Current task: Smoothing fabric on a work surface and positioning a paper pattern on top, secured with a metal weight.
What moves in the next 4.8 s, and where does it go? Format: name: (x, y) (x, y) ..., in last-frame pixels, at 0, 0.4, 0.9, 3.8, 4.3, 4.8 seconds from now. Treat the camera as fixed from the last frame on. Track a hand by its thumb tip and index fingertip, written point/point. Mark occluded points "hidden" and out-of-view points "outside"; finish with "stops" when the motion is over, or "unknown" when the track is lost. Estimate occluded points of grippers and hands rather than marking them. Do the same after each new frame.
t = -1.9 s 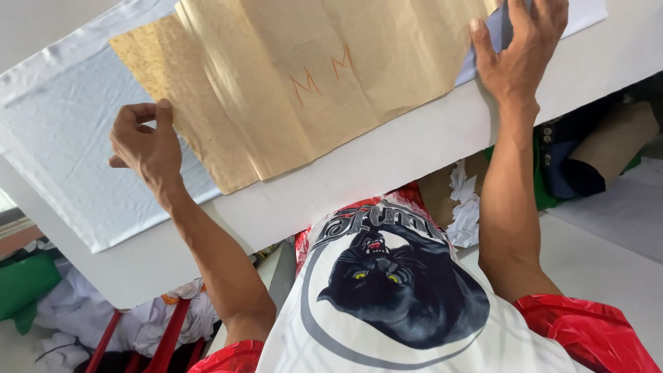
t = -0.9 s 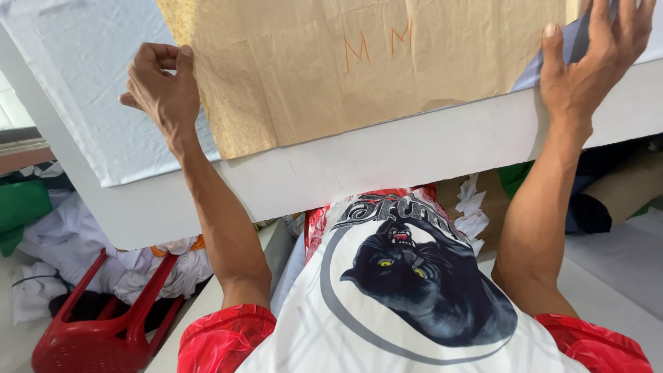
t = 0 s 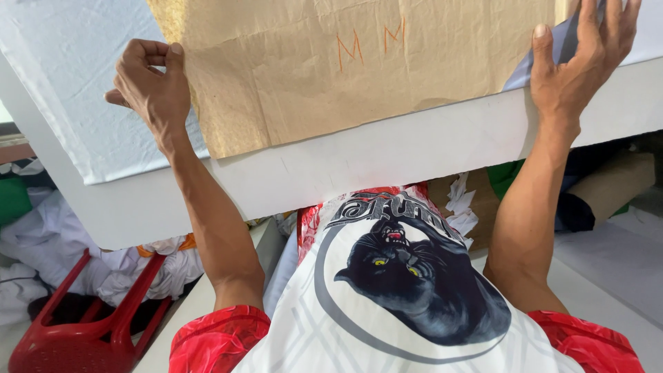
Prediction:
brown paper pattern: (365, 44) (365, 50) (367, 49) (372, 35) (371, 31) (378, 32)
left hand: (177, 50)/(171, 60) (177, 48)/(174, 58) (181, 49)/(176, 57) (501, 83)/(536, 35) (494, 77)/(569, 13) (494, 76)/(578, 4)

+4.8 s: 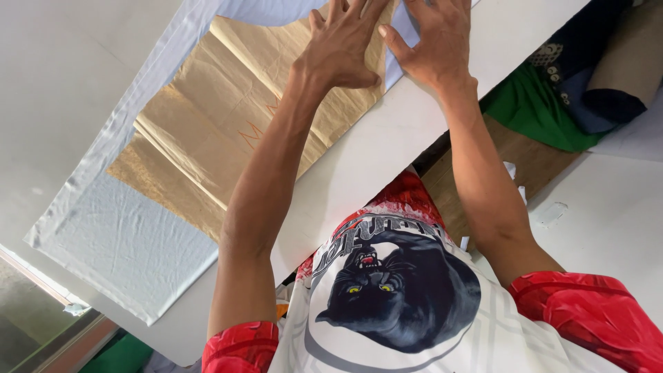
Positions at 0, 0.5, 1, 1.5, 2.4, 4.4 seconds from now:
brown paper pattern: (254, 116) (259, 115) (253, 116) (254, 117) (255, 117) (268, 118)
left hand: (373, 79)/outside (374, 84)/outside (372, 82)/outside (369, 78)/outside (377, 80)/(362, 3) (179, 205)/(173, 214)

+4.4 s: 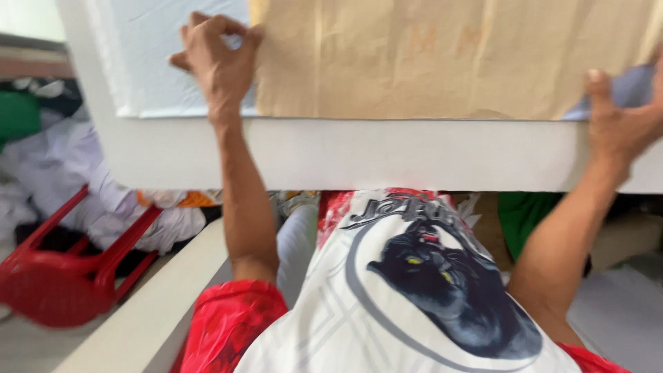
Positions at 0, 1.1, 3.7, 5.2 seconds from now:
brown paper pattern: (440, 41) (462, 37) (409, 43) (645, 2)
left hand: (264, 33)/(250, 35) (250, 35)/(238, 42) (245, 40)/(231, 40) unknown
right hand: (596, 69)/(660, 48) (590, 68)/(658, 35) (581, 68)/(638, 63) (583, 68)/outside

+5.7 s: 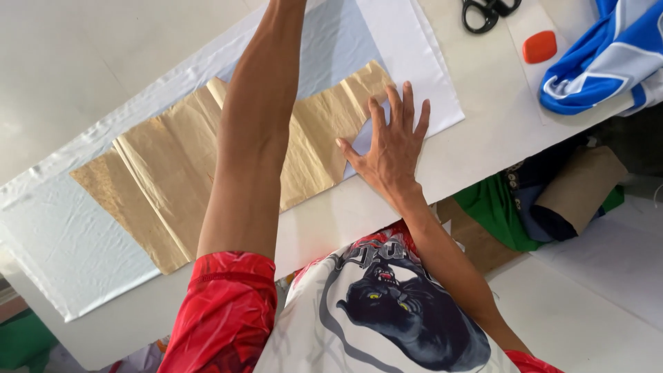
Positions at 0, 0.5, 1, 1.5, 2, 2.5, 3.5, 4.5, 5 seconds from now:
brown paper pattern: (212, 161) (212, 161) (212, 161) (212, 161) (212, 161) (182, 208) (206, 192) (227, 150) (227, 150)
black metal ball bearing weight: hidden (299, 70) (263, 148) (239, 162) (225, 174) stops
right hand: (339, 143)/(370, 102) (336, 144)/(368, 112) (337, 141)/(367, 110) (329, 144)/(365, 112) (329, 145)/(363, 115) (333, 143)/(361, 119) (321, 151)/(344, 124) (357, 129)/(381, 97) (378, 176)/(386, 163)

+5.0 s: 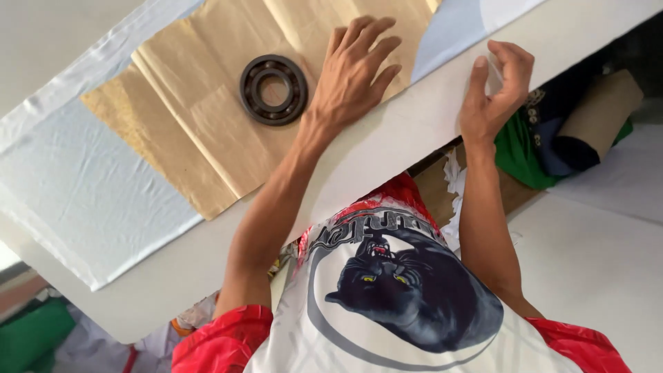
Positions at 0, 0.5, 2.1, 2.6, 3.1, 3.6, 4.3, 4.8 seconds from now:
left hand: (394, 70)/(394, 44) (405, 77)/(416, 27) (400, 88)/outside (405, 88)/outside (395, 91)/outside (402, 67)/outside (407, 47)/outside (432, 5)/outside
right hand: (483, 58)/(485, 47) (493, 51)/(484, 47) (492, 55)/(481, 55) (500, 53)/(495, 51) (534, 59)/(525, 58) (576, 11)/(568, 9) outside outside

